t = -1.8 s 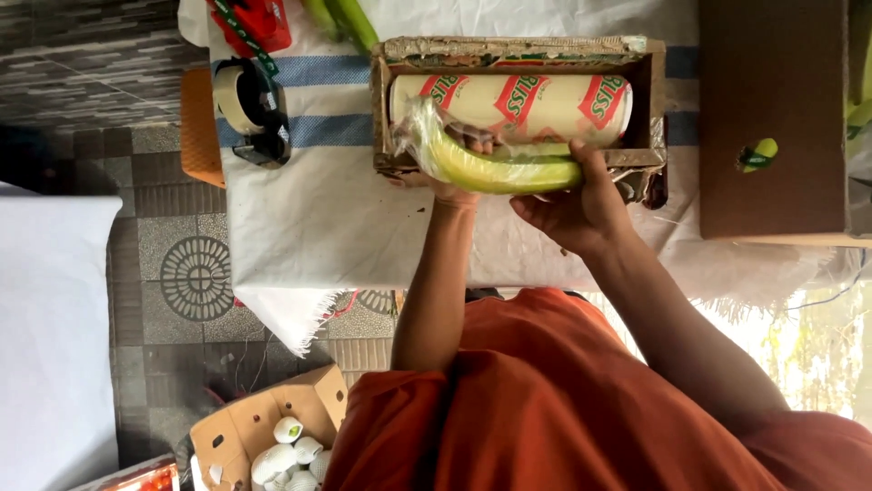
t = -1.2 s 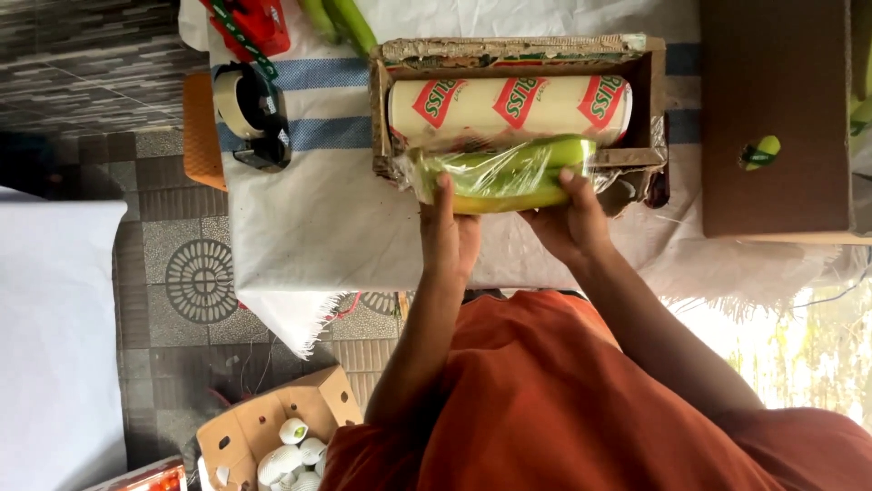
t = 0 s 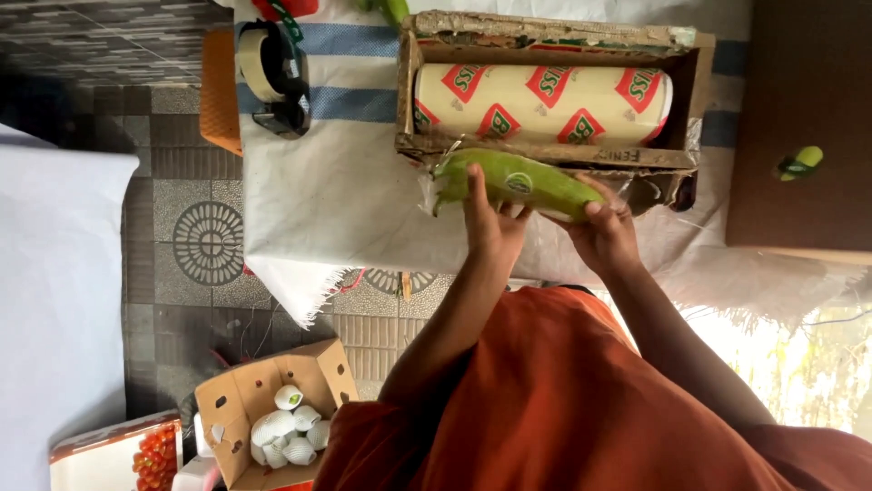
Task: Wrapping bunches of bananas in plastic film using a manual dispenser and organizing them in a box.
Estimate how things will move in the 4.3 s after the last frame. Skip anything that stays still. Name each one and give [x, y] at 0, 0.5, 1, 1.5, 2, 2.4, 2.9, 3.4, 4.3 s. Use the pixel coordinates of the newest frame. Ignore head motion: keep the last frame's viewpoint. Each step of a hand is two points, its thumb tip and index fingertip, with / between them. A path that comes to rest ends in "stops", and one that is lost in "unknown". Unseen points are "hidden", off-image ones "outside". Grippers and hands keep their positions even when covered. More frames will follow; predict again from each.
green banana pair with oval sticker: [515, 184] [516, 190] [520, 194] [518, 197] [510, 198] [497, 211] [515, 219] [613, 208] [657, 253]
red utility knife: [685, 191] [685, 191] [734, 174] [576, 150] [564, 146] [730, 199] [721, 188] stops
left hand: [472, 154]/[480, 165] [491, 160]/[479, 176] [495, 175]/[486, 178] [495, 175]/[487, 184] [490, 175]/[477, 193] [474, 190]/[472, 194] [471, 189]/[483, 200] [536, 183]/[569, 195] [688, 168]/[706, 101]
right hand: [588, 203]/[581, 169] [711, 197]/[701, 184] [728, 199]/[710, 201] [596, 162]/[594, 140] [562, 156]/[552, 139] [761, 209]/[757, 197] [687, 223]/[731, 188] [591, 268]/[635, 201] [606, 290]/[598, 238]

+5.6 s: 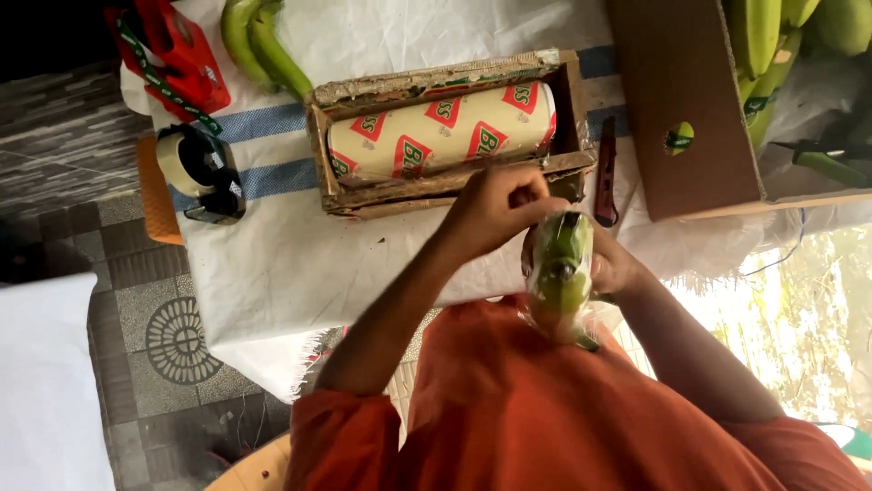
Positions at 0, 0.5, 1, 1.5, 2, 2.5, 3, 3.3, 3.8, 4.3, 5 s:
green banana pair with oval sticker: [561, 273] [602, 249] [621, 140] [563, 129] [548, 231] [541, 227] [526, 242] [523, 244] [533, 254] [557, 240] [537, 235]
left hand: [566, 208]/[546, 210] [531, 243]/[553, 180] [513, 244]/[516, 176] [524, 175]/[452, 129] [530, 228]/[503, 168] [514, 228]/[502, 185] [485, 185]/[477, 193] [484, 178]/[469, 192] [477, 152]/[464, 160] [521, 170]/[512, 179] [500, 176]/[502, 167]
right hand: [590, 283]/[530, 257] [626, 186]/[554, 160] [676, 125]/[610, 87] [621, 135]/[576, 114] [568, 291]/[520, 240] [552, 273]/[533, 239] [545, 280]/[535, 252] [538, 282]/[522, 250] [537, 305]/[526, 250] [545, 288]/[557, 236] [525, 292]/[518, 223]

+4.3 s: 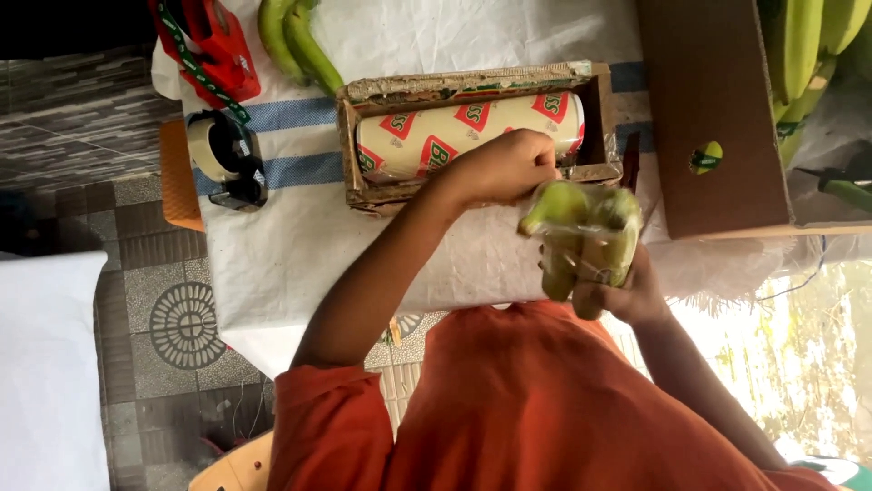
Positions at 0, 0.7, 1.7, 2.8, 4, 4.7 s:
green banana pair with oval sticker: [583, 243] [573, 233] [562, 238] [545, 249] [485, 103] outside
left hand: [551, 171]/[540, 179] [547, 167]/[546, 161] [558, 152]/[549, 165] [547, 175]/[554, 174] [496, 194]/[427, 128] [403, 8]/outside
right hand: [567, 290]/[583, 239] [554, 290]/[549, 221] [558, 286]/[568, 242] [534, 290]/[539, 245] [522, 89]/[463, 95] [444, 87]/[447, 46]

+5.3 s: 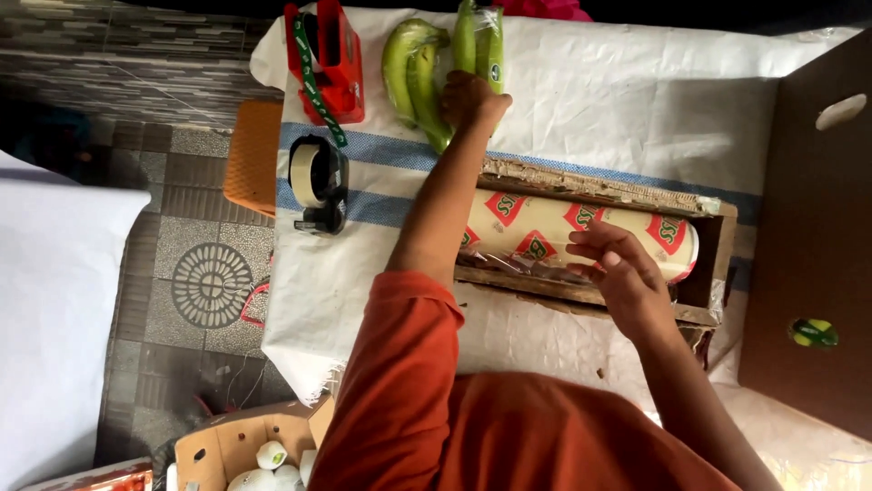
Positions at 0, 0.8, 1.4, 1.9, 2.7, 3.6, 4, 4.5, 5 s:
green banana pair with oval sticker: [478, 52] [484, 71] stops
curved green banana pair: hidden hidden outside outside outside [615, 383] [537, 341] [546, 351] [546, 351]
left hand: [511, 100]/[454, 81] [550, 108]/[542, 126] [769, 354]/[768, 348] outside outside [592, 363]/[580, 344] [512, 328]/[508, 327] [525, 356]/[536, 365] [559, 338]/[566, 335]
right hand: [608, 257]/[588, 232] [761, 334]/[745, 304] outside outside outside [658, 374]/[635, 347] [567, 331]/[561, 316] [696, 286]/[688, 270] [649, 290]/[647, 285]

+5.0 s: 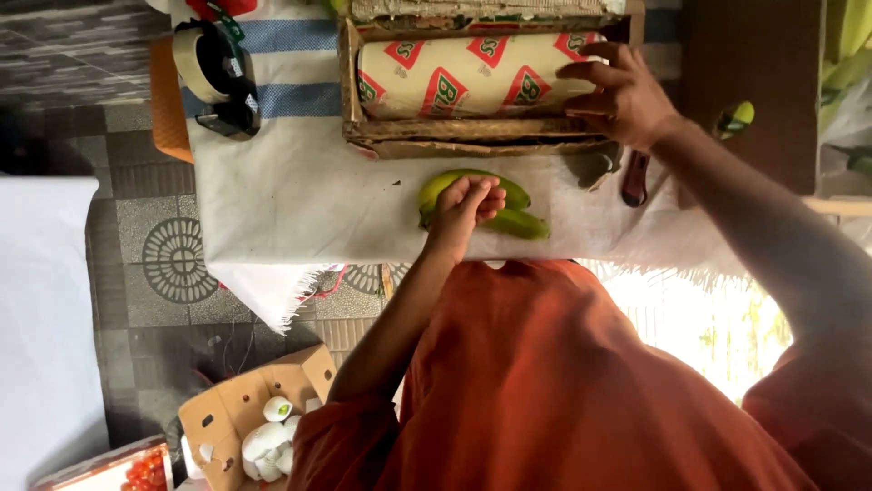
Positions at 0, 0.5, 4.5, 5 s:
curved green banana pair: [485, 205] [485, 205] [492, 109] [502, 105]
roll of plastic film with red logos: [482, 76] [488, 79] [467, 65] [467, 65]
left hand: [485, 181]/[495, 180] [481, 67]/[492, 45] outside [490, 202]/[493, 202]
right hand: [570, 114]/[566, 108] [593, 84]/[585, 91] [531, 97]/[511, 99] [587, 80]/[543, 95]

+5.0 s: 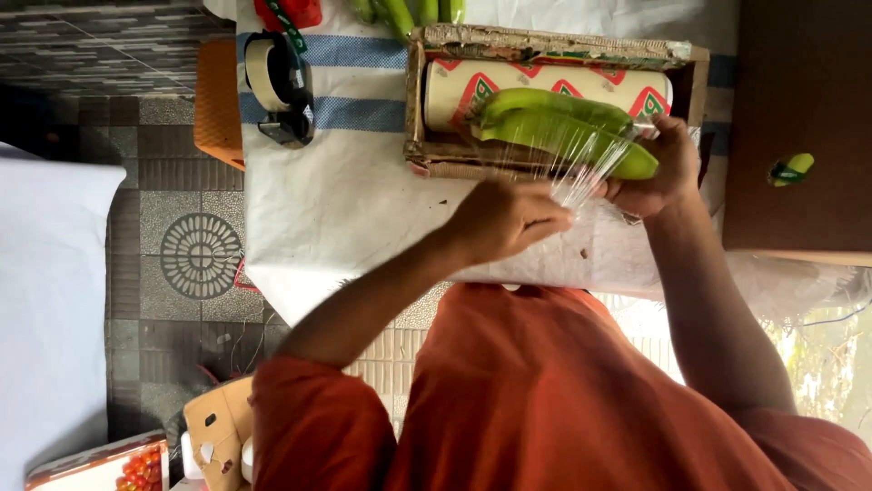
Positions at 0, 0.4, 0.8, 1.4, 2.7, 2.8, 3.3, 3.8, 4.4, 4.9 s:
curved green banana pair: [565, 131] [562, 137] [558, 143] [561, 133] [529, 139] [522, 138] [519, 126] [518, 133] [520, 148] [516, 193]
left hand: [563, 227]/[565, 226] [551, 237]/[560, 230] [497, 233]/[510, 219] [492, 109]/[504, 118] [453, 86]/[495, 108] [455, 87]/[495, 112] [416, 102]/[453, 75] [426, 115]/[429, 106] [431, 124]/[438, 97] [497, 169]/[476, 173]
right hand: [656, 114]/[608, 124] [614, 100]/[573, 128] [596, 119]/[577, 144] [608, 147]/[596, 110] [601, 119]/[557, 132] [572, 121]/[550, 134] [566, 126]/[546, 131] [548, 143]/[555, 124] [570, 132]/[547, 142] [545, 185]/[548, 169]

